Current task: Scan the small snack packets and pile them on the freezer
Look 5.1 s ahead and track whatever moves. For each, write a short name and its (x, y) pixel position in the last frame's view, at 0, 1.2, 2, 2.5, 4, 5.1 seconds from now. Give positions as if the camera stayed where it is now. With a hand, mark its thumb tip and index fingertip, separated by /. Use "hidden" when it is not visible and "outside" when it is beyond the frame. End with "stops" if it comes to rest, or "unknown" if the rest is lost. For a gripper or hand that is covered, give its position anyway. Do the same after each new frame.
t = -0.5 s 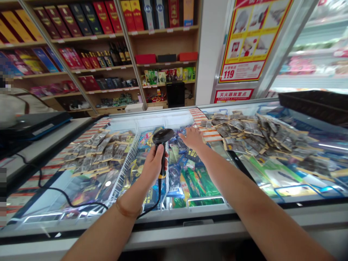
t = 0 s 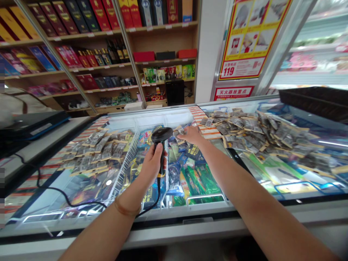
black corded barcode scanner: (161, 145) (171, 146) (90, 161) (49, 175) (164, 141) (173, 142)
small clear snack packet with tan ends: (180, 133) (181, 125) hidden hidden hidden hidden
small clear snack packet with tan ends: hidden hidden hidden hidden (181, 131) (184, 122)
left hand: (164, 142)/(163, 152) (177, 151)/(172, 157) (86, 159)/(102, 167) (40, 174)/(69, 179) (167, 139)/(166, 147) (177, 147)/(174, 152)
right hand: (179, 135)/(185, 132) (183, 120)/(186, 122) (129, 132)/(135, 134) unknown

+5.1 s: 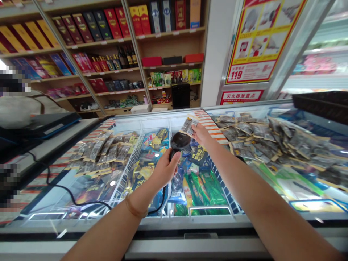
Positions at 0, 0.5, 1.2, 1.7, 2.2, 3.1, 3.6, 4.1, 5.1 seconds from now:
black corded barcode scanner: (177, 147) (179, 147) (59, 166) (30, 176) (142, 149) (170, 148) (171, 148) (173, 149) (184, 149)
small clear snack packet with tan ends: (189, 126) (187, 126) (120, 133) (96, 138) hidden hidden hidden hidden hidden
small clear snack packet with tan ends: hidden hidden hidden hidden hidden hidden (199, 132) (199, 126) (193, 126)
left hand: (181, 152)/(178, 158) (183, 155)/(180, 160) (49, 159)/(70, 166) (17, 171)/(47, 176) (141, 143)/(149, 152) (172, 145)/(174, 153) (174, 146)/(174, 152) (176, 147)/(175, 154) (188, 153)/(184, 159)
right hand: (190, 125)/(190, 122) (188, 124)/(188, 122) (119, 133)/(124, 134) (93, 136)/(97, 136) (185, 133)/(183, 130) (209, 134)/(218, 130) (199, 130)/(204, 126) (200, 124)/(200, 122) (193, 125)/(193, 125)

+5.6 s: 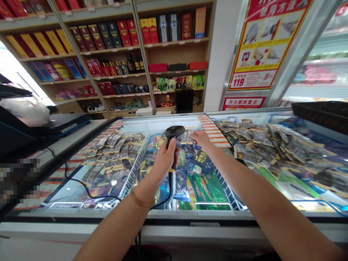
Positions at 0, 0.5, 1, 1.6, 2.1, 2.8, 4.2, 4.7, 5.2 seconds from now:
black corded barcode scanner: (173, 142) (128, 143) (137, 144) (170, 145) (177, 148) (179, 150) (187, 150) (154, 140) (94, 149)
small clear snack packet with tan ends: (187, 137) (148, 137) hidden hidden hidden hidden hidden hidden hidden
small clear snack packet with tan ends: hidden hidden hidden hidden (206, 145) (202, 150) (195, 131) (171, 134) (133, 136)
left hand: (176, 137)/(175, 147) (127, 137)/(134, 143) (139, 141)/(143, 147) (173, 140)/(171, 148) (180, 146)/(177, 152) (182, 148)/(179, 153) (190, 155)/(185, 160) (158, 135)/(156, 145) (92, 144)/(102, 154)
right hand: (186, 133)/(192, 137) (147, 134)/(149, 137) unknown

